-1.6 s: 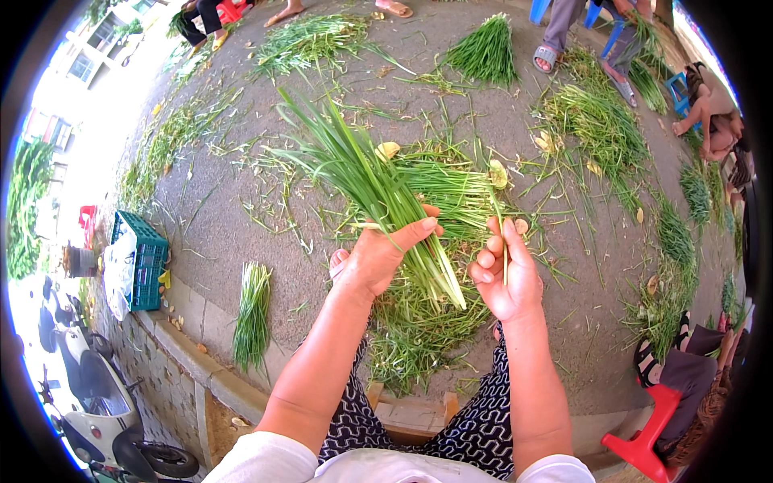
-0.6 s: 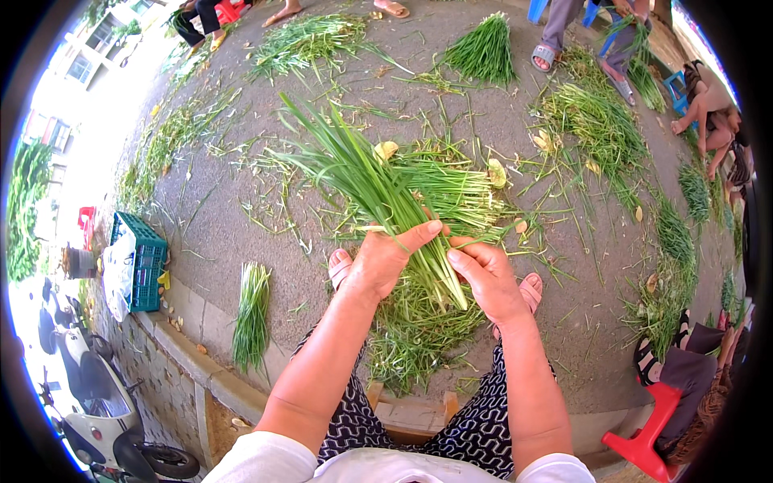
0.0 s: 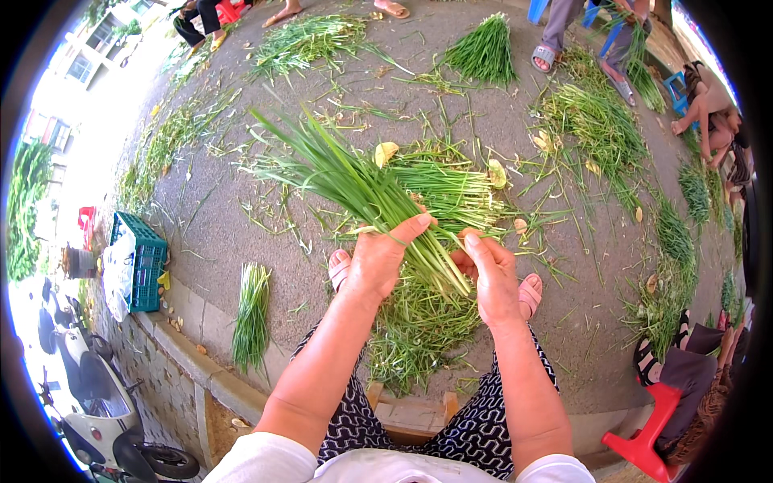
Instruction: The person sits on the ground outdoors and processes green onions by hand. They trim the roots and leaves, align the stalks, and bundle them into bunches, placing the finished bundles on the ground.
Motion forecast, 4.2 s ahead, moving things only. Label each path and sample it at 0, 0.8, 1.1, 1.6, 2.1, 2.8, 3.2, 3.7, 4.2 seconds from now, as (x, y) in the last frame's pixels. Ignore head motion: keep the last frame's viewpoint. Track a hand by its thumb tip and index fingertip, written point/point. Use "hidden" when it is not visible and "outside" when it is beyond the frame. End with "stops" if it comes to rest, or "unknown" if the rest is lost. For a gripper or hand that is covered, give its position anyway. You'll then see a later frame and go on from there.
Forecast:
large bunch of green onions: (368, 196) (313, 191) (343, 184) (374, 189) (375, 191) (363, 191) (382, 194) (370, 192) (385, 195)
left hand: (424, 217)/(419, 209) (350, 185)/(348, 180) (398, 205)/(393, 196) (431, 225)/(419, 212) (432, 227)/(421, 212) (413, 216)/(407, 204) (435, 232)/(424, 219) (426, 222)/(420, 211) (435, 230)/(422, 210)
right hand: (470, 236)/(454, 247) (473, 301)/(486, 298) (456, 255)/(456, 259) (447, 256)/(443, 259) (459, 253)/(458, 259) (478, 234)/(472, 238) (446, 257)/(445, 271) (525, 218)/(520, 221) (436, 266)/(438, 272)

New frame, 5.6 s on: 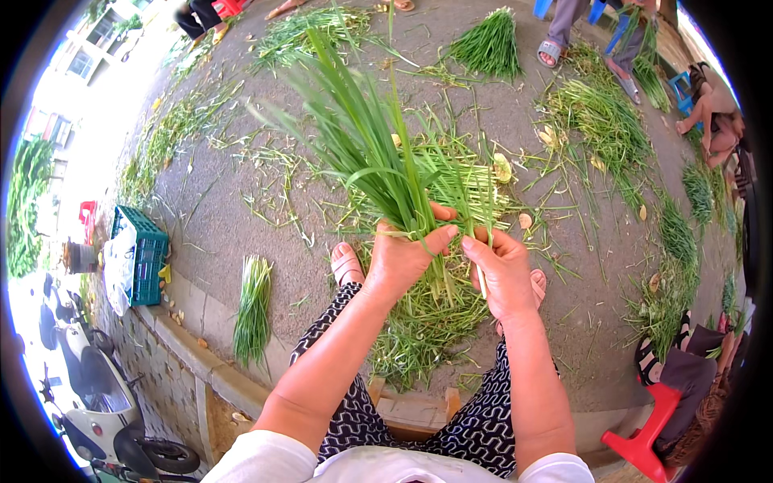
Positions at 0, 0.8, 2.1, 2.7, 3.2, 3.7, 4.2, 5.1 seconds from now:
large bunch of green onions: (393, 187) (400, 186) (388, 179) (354, 171) (405, 189) (403, 197) (434, 213) (403, 196)
small bunch of green onions: (469, 229) (462, 234) (450, 230) (499, 209) (475, 227) (453, 219) (482, 239) (449, 219)
left hand: (454, 228)/(448, 218) (445, 229)/(442, 221) (433, 209)/(425, 199) (403, 200)/(393, 190) (451, 223)/(445, 216) (452, 230)/(444, 221) (470, 260)/(464, 245) (448, 227)/(438, 215)
right hand: (466, 240)/(465, 243) (459, 248)/(458, 251) (450, 262)/(453, 259) (496, 230)/(495, 226) (471, 242)/(469, 239) (518, 218)/(510, 231) (506, 221)/(492, 230) (505, 229)/(501, 236)

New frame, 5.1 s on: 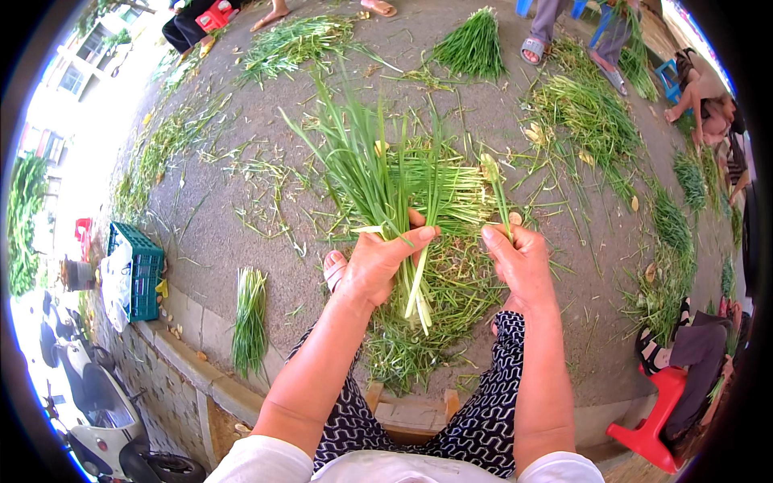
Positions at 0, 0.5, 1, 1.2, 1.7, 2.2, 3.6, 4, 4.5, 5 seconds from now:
large bunch of green onions: (384, 203) (383, 203) (379, 203) (375, 196) (367, 196) (335, 198) (357, 197) stops
small bunch of green onions: (430, 223) (460, 220) (502, 201) (472, 192) (445, 206) (557, 191) (504, 203) (548, 192) (486, 205) (556, 194)
left hand: (429, 231)/(420, 220) (428, 222)/(425, 221) (418, 217)/(423, 203) (421, 219)/(421, 203) (417, 214)/(412, 198) (375, 190)/(369, 180) (414, 212)/(409, 197) (398, 204)/(394, 192) (410, 212)/(406, 200) (395, 201)/(399, 195)
right hand: (487, 230)/(485, 236) (459, 241)/(450, 248) (495, 225)/(485, 214) (461, 241)/(459, 243) (448, 263)/(454, 275) (533, 230)/(527, 232) (478, 242)/(475, 233) (512, 227)/(511, 222) (472, 247)/(469, 259) (548, 218)/(538, 227)

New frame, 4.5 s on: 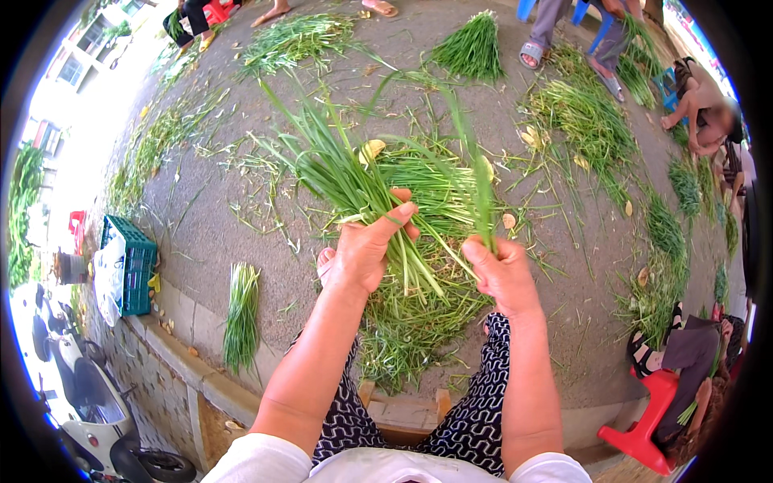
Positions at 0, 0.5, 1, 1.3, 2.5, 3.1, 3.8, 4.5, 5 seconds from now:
large bunch of green onions: (355, 193) (352, 193) (366, 200) (374, 201) (353, 196) (365, 198) (381, 193) (385, 196) (364, 200)
small bunch of green onions: (483, 203) (553, 194) (508, 213) (460, 219) (517, 213) (496, 213) (445, 221) (454, 222) (503, 215)
left hand: (408, 208)/(404, 196) (393, 196)/(397, 191) (408, 204)/(413, 196) (415, 207)/(418, 200) (392, 199)/(396, 192) (411, 206)/(416, 202) (433, 223)/(430, 214) (435, 223)/(432, 220) (409, 207)/(413, 204)
right hand: (468, 244)/(466, 256) (544, 217)/(534, 226) (475, 243)/(471, 242) (437, 268)/(442, 275) (498, 228)/(490, 236) (478, 241)/(471, 240) (423, 276)/(431, 271) (438, 266)/(435, 264) (495, 226)/(481, 234)

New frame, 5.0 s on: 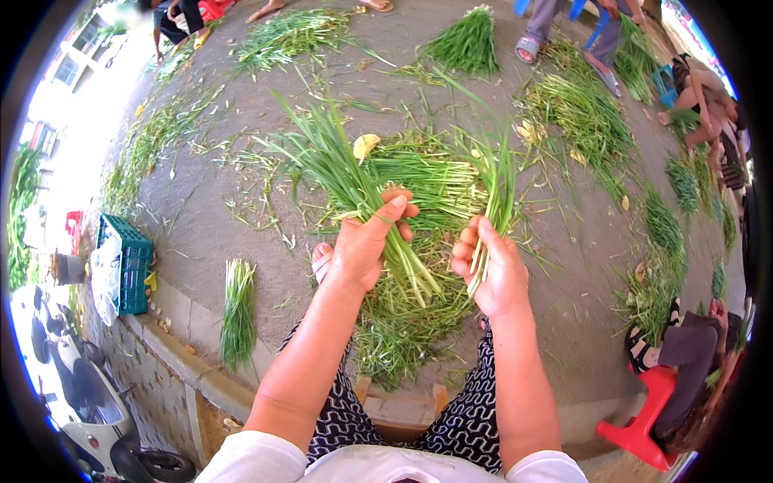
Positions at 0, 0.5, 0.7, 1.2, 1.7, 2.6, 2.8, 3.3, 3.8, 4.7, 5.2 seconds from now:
large bunch of green onions: (356, 193) (429, 218) (435, 223) (420, 222) (397, 201) (355, 183) (345, 178) (348, 180) (355, 177) (372, 187) (366, 186)
small bunch of green onions: (498, 208) (541, 211) (537, 210) (523, 206) (520, 201) (469, 192) (453, 189) (429, 188) (458, 179) (461, 187) (494, 189)
left hand: (401, 201)/(406, 197) (470, 265)/(468, 271) (478, 282)/(474, 277) (475, 273)/(469, 269) (449, 238)/(447, 238) (399, 197)/(410, 187) (391, 191)/(400, 184) (395, 195)/(399, 187) (400, 199)/(403, 192) (421, 208)/(418, 205) (413, 207)/(408, 193)
right hand: (489, 219)/(476, 227) (533, 213)/(520, 211) (526, 213)/(512, 212) (507, 215)/(490, 217) (493, 216)/(478, 219) (458, 218)/(452, 218) (425, 231)/(426, 235) (408, 239)/(405, 227) (439, 222)/(440, 216) (439, 225)/(436, 223) (469, 207)/(465, 210)

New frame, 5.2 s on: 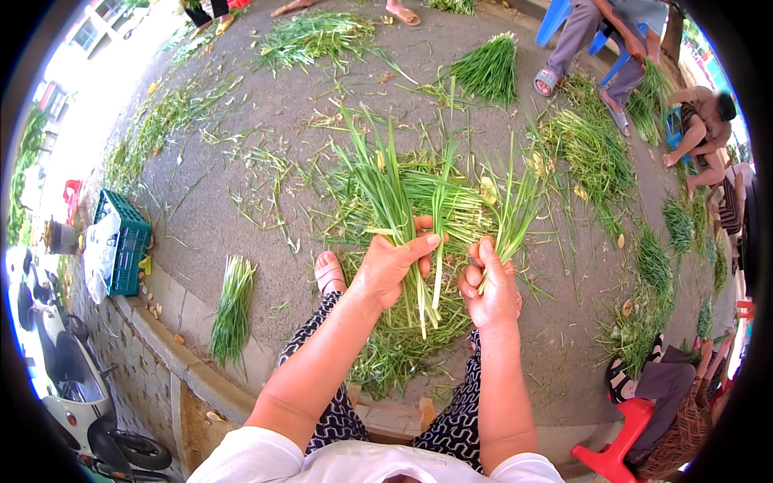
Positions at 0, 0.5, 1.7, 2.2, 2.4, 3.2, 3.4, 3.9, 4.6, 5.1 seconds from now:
large bunch of green onions: (393, 211) (395, 215) (378, 214) (396, 220) (398, 219) (397, 223) (394, 231) (416, 224) (404, 218) (378, 208)
small bunch of green onions: (510, 229) (496, 230) (541, 229) (513, 235) (508, 235) (509, 228) (495, 235) (474, 247) (506, 245) (473, 249)
left hand: (435, 238)/(430, 222) (438, 244)/(430, 223) (412, 220)/(417, 217) (431, 234)/(435, 228) (435, 239)/(438, 230) (425, 234)/(424, 226) (422, 228)/(422, 222) (443, 242)/(448, 238) (441, 237)/(438, 227) (434, 232)/(426, 220)
right hand: (485, 243)/(481, 245) (472, 252)/(468, 254) (532, 249)/(523, 246) (495, 261)/(492, 247) (492, 258)/(485, 250) (478, 257)/(475, 259) (462, 265)/(461, 263) (450, 287)/(447, 273) (480, 270)/(481, 269) (453, 289)/(457, 286)

